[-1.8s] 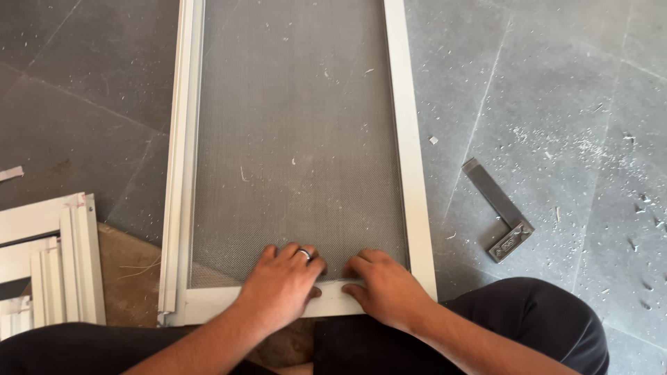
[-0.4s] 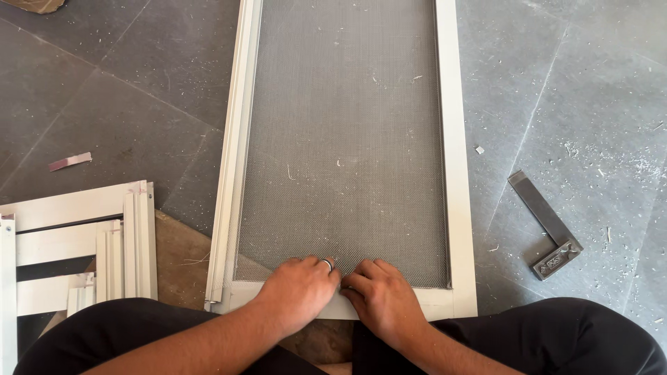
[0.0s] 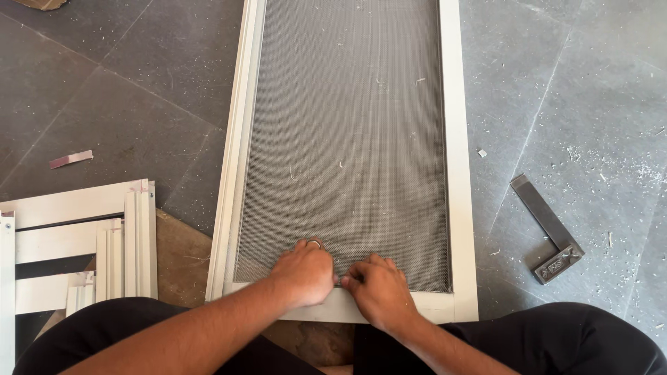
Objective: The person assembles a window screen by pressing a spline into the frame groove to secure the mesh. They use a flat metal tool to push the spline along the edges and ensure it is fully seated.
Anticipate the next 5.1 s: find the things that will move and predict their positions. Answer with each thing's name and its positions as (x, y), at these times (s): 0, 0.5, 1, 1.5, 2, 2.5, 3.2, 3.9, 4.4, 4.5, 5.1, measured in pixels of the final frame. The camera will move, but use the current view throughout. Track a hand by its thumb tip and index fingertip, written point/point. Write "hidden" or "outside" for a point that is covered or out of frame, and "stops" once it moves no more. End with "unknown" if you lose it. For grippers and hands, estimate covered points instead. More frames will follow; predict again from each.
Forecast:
long white window frame with mesh screen: (349, 141) (349, 141) (349, 141) (349, 141) (349, 141) (349, 141) (349, 141) (350, 95) (365, 83) (369, 81) (375, 121)
dark metal try square: (547, 222) (547, 222) (547, 222) (547, 222) (547, 222) (547, 222) (547, 222) (547, 222) (547, 222) (547, 222) (559, 214)
left hand: (337, 281)/(322, 270) (303, 287)/(304, 277) (302, 278)/(299, 269) (276, 287)/(281, 272) (273, 276)/(272, 265) (248, 284)/(253, 278) (241, 288)/(246, 272) (258, 282)/(264, 268) (378, 313)/(398, 279) (378, 316)/(399, 280) (417, 310)/(411, 277)
right hand: (345, 283)/(350, 281) (325, 293)/(329, 283) (321, 282)/(328, 281) (299, 293)/(303, 283) (292, 279)/(301, 282) (270, 298)/(274, 281) (265, 282)/(271, 278) (453, 240)/(459, 227) (457, 264)/(481, 262) (459, 260)/(481, 261) (538, 235)/(577, 239)

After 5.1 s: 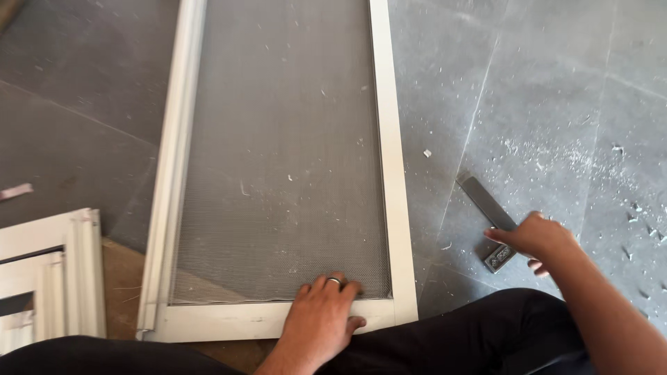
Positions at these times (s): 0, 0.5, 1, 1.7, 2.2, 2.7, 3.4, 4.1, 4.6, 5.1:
long white window frame with mesh screen: (283, 135) (275, 157) stops
dark metal try square: (498, 217) (502, 184) (386, 245) (367, 248) (376, 244) (351, 252) (330, 247) (306, 249) (289, 251) (243, 266)
left hand: (361, 325)/(355, 291) (372, 319)/(372, 302) (373, 326)/(357, 286) (371, 326)/(358, 296) (337, 336)/(329, 306) (336, 334)/(324, 308) (307, 326)/(296, 314) (276, 313)/(277, 308) (248, 312)/(249, 306) (236, 310)/(236, 306)
right hand: (482, 238)/(519, 240) (511, 204)/(515, 192) (383, 243)/(390, 240) (373, 250)/(366, 241) (375, 248)/(371, 242) (350, 255)/(357, 252) (334, 246)/(342, 240) (312, 248)/(319, 241) (298, 253)/(303, 244) (267, 280)/(266, 268)

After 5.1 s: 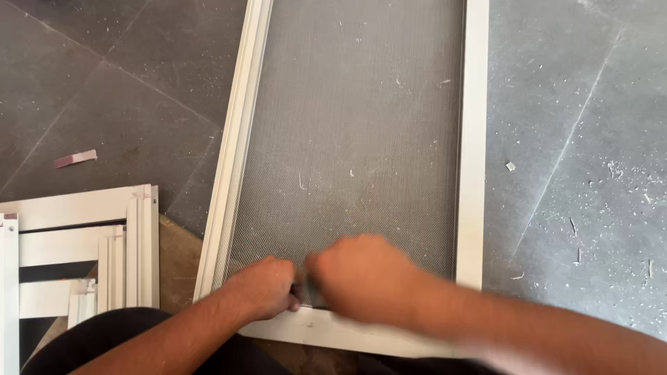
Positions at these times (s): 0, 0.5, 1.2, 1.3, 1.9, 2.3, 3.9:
long white window frame with mesh screen: (354, 146) (354, 146) (354, 146) (354, 146) (354, 146) (354, 146) (357, 81)
dark metal try square: (313, 276) (303, 262) (264, 276) (271, 270) (260, 269) (225, 275) hidden
left hand: (292, 308)/(292, 303) (270, 307)/(273, 302) (251, 300)/(251, 292) (247, 289)/(248, 284) (228, 286)/(230, 272) (225, 276)/(234, 257) (241, 246)/(230, 231)
right hand: (333, 289)/(330, 273) (290, 276)/(299, 260) (270, 286)/(271, 267) (272, 283)/(276, 266) (267, 279)/(267, 261) (237, 285)/(236, 270) (283, 261)/(276, 253)

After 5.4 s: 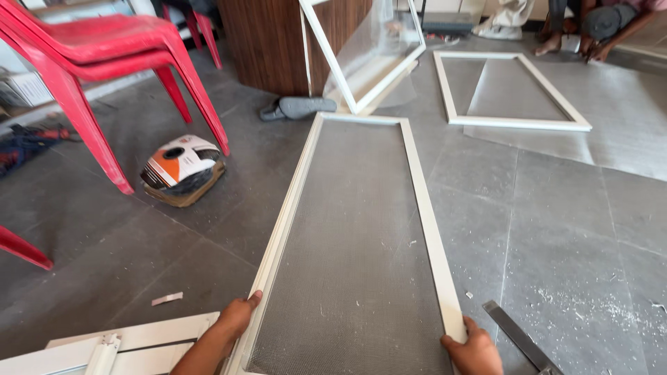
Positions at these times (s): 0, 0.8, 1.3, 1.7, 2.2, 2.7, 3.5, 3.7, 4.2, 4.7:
long white window frame with mesh screen: (356, 229) (343, 230) (358, 225) (358, 225) (368, 220) (382, 221) (442, 283) (443, 294) (424, 275) (408, 275)
dark metal try square: (523, 344) (522, 345) (573, 334) (619, 325) stops
left hand: (257, 293)/(257, 308) (300, 318)/(304, 327) (317, 322)/(306, 336) (316, 323)/(307, 335) (355, 330)/(351, 332) (331, 316)/(329, 314) (279, 286)/(273, 286) (284, 281)/(277, 283) (273, 281)/(263, 284) (255, 269)/(244, 273)
right hand: (444, 335)/(465, 314) (520, 302)/(514, 295) unknown

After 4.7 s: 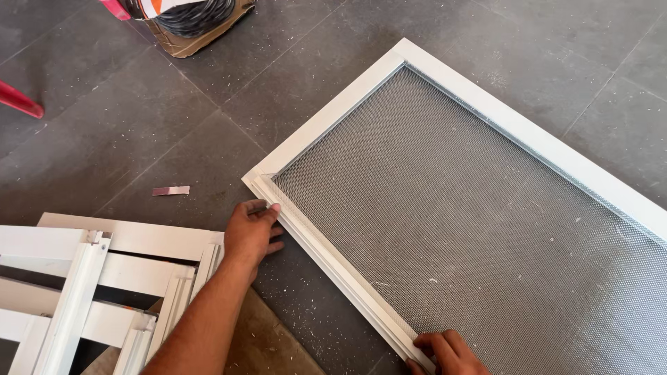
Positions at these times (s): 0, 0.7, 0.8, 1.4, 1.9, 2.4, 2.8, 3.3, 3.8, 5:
long white window frame with mesh screen: (532, 281) (529, 277) (530, 278) (559, 291) outside (438, 253) (439, 227) (493, 234) (509, 239) (509, 239)
left hand: (277, 207)/(263, 205) (286, 211)/(262, 208) (286, 210)/(261, 207) (279, 205)/(259, 207) (379, 319)/(353, 288) outside outside outside outside outside
right hand: (410, 354)/(418, 335) (416, 340)/(423, 339) (414, 341)/(422, 339) outside/(441, 356) outside/(423, 359) outside outside outside outside outside

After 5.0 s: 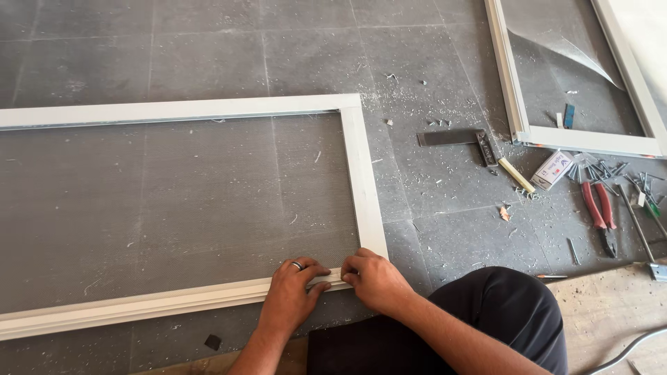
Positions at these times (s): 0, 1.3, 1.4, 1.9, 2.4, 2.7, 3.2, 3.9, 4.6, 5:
right hand: (346, 277)/(347, 275) (333, 266)/(329, 271) (332, 267)/(327, 273) (334, 277)/(329, 281) (338, 278)/(332, 284) (336, 277)/(332, 281) (354, 269)/(351, 272) (340, 286)/(328, 275) (331, 293)/(327, 285) (326, 266)/(329, 286)

